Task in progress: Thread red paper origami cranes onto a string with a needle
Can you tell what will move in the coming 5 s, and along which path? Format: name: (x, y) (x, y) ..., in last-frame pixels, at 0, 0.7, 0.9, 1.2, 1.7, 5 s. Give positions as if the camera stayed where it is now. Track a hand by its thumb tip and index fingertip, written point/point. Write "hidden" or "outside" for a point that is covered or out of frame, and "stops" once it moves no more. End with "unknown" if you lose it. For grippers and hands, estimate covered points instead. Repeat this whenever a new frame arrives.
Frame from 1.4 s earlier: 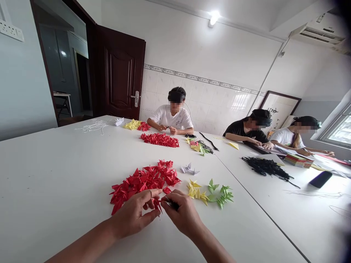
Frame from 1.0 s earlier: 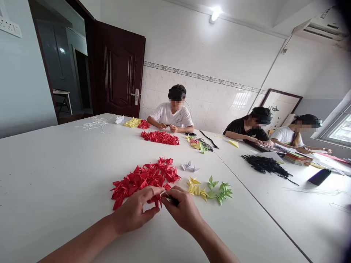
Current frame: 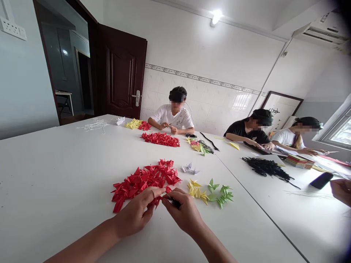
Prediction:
black thread snips: (174, 202) (174, 200) (174, 198) (172, 199) (173, 212) (162, 224)
red paper crane: (157, 199) (159, 203) (158, 198) (149, 190) (145, 186) hidden
left hand: (154, 205)/(166, 189) (159, 206)/(168, 201) (160, 201)/(167, 197) (158, 195)/(156, 187) (150, 186)/(151, 181) unknown
right hand: (164, 200)/(162, 202) (166, 197)/(164, 190) (165, 196)/(165, 190) (163, 199)/(165, 194) (169, 213)/(164, 213) (167, 231)/(157, 227)

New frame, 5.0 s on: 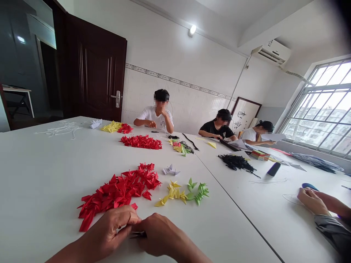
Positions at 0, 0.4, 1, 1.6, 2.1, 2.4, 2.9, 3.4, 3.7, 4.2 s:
black thread snips: (138, 235) (138, 235) (138, 236) (138, 236) (138, 238) (148, 229) (142, 229) (149, 210) (145, 208) (144, 232)
right hand: (144, 240)/(133, 238) (144, 241)/(134, 239) (144, 245)/(134, 242) (144, 244)/(133, 241) (144, 243)/(131, 241) (143, 237)/(128, 228) (136, 248)/(122, 225) (149, 216)/(143, 202) (142, 212)/(142, 203) (139, 242)/(133, 219)

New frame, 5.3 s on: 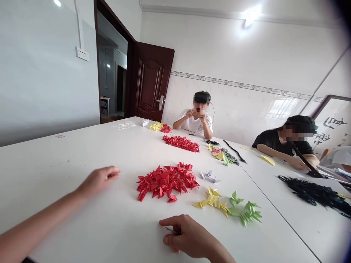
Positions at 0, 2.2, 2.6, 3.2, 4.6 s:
black thread snips: (173, 230) (182, 208) (176, 206) (190, 200) (189, 206)
left hand: (118, 175)/(118, 175) (187, 217)/(184, 211) (182, 199)/(179, 202) (160, 173)/(167, 172) (175, 191)/(178, 186)

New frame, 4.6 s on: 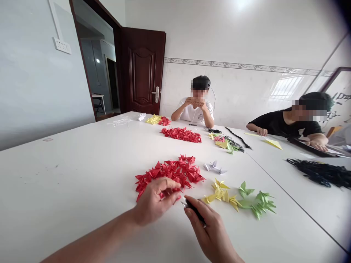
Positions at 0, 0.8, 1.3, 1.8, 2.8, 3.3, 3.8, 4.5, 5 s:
black thread snips: (193, 210) (198, 207) (195, 207) (198, 210) (227, 193) (214, 201) (211, 209) (202, 210) (199, 213)
yellow paper crane: (210, 198) (210, 198) (210, 198) (210, 198) (210, 198) (208, 201) (190, 207) (183, 197) (181, 196)
red paper crane: hidden hidden (158, 184) (183, 195) (156, 168) hidden hidden hidden hidden
left hand: (176, 193)/(178, 187) (153, 172)/(162, 167) (160, 181)/(165, 183) (173, 199)/(178, 202) (156, 171)/(161, 170) (175, 203)/(184, 205) (190, 214)/(191, 195) (184, 199)/(184, 194) (182, 198)/(183, 193)
right hand: (188, 210)/(182, 199) (189, 202)/(187, 203) (188, 201)/(186, 204) (188, 205)/(184, 203) (217, 186)/(216, 191) (209, 199)/(210, 205) (195, 206)/(199, 214) (194, 212)/(192, 210) (192, 216)/(189, 209)

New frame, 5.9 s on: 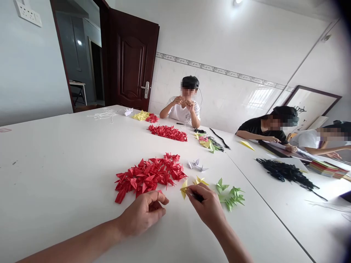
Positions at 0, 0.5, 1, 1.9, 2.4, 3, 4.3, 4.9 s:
black thread snips: (197, 196) (198, 192) (198, 193) (180, 202) (184, 206) (186, 206) (183, 203) (186, 211)
red paper crane: hidden hidden (149, 184) (159, 188) (158, 188) (168, 198) hidden hidden
red paper crane: hidden hidden hidden hidden hidden hidden (144, 180) (170, 203)
left hand: (167, 207)/(169, 203) (155, 190)/(161, 192) (144, 181)/(154, 183) (160, 185)/(159, 191) (161, 187)/(163, 191) (168, 199)/(167, 202) (151, 180)/(154, 182) (167, 198)/(161, 199)
right hand: (189, 191)/(186, 192) (191, 190)/(191, 192) (191, 189)/(190, 191) (171, 203)/(171, 192) (174, 202)/(171, 198) (175, 200)/(175, 212) (172, 199)/(176, 212) (172, 206)/(167, 204)

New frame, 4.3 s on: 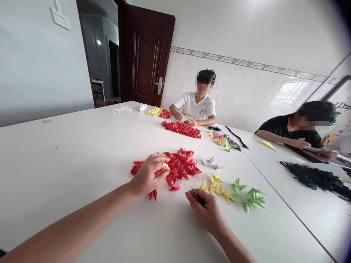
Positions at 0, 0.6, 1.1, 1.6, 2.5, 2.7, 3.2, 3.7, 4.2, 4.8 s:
black thread snips: (199, 199) (202, 206) (203, 202) (195, 203) (196, 192) (197, 192) (197, 190) (199, 188) (205, 184) (203, 183)
red paper crane: (160, 172) (184, 196) (184, 194) (176, 187) (160, 199) (160, 199) (160, 199) (160, 199) (160, 199) hidden
pile of red paper cranes: (169, 166) (169, 166) (169, 166) (169, 166) (169, 166) (175, 167) (167, 170) (150, 172) (151, 175) (145, 169)
left hand: (167, 173)/(170, 175) (184, 191)/(177, 191) (185, 197)/(185, 194) (177, 186)/(180, 184) (182, 159)/(187, 158) (199, 159)/(196, 151) (189, 165)/(190, 159) (184, 164)/(185, 159) (176, 180)/(177, 174) (175, 180)/(172, 182)
right hand: (187, 193)/(190, 206) (188, 199)/(183, 197) (188, 197)/(184, 200) (187, 201)/(183, 191) (188, 188)/(185, 194) (190, 188)/(187, 196) (192, 188)/(192, 197) (194, 184)/(192, 194) (199, 180)/(193, 184) (197, 181)/(193, 187)

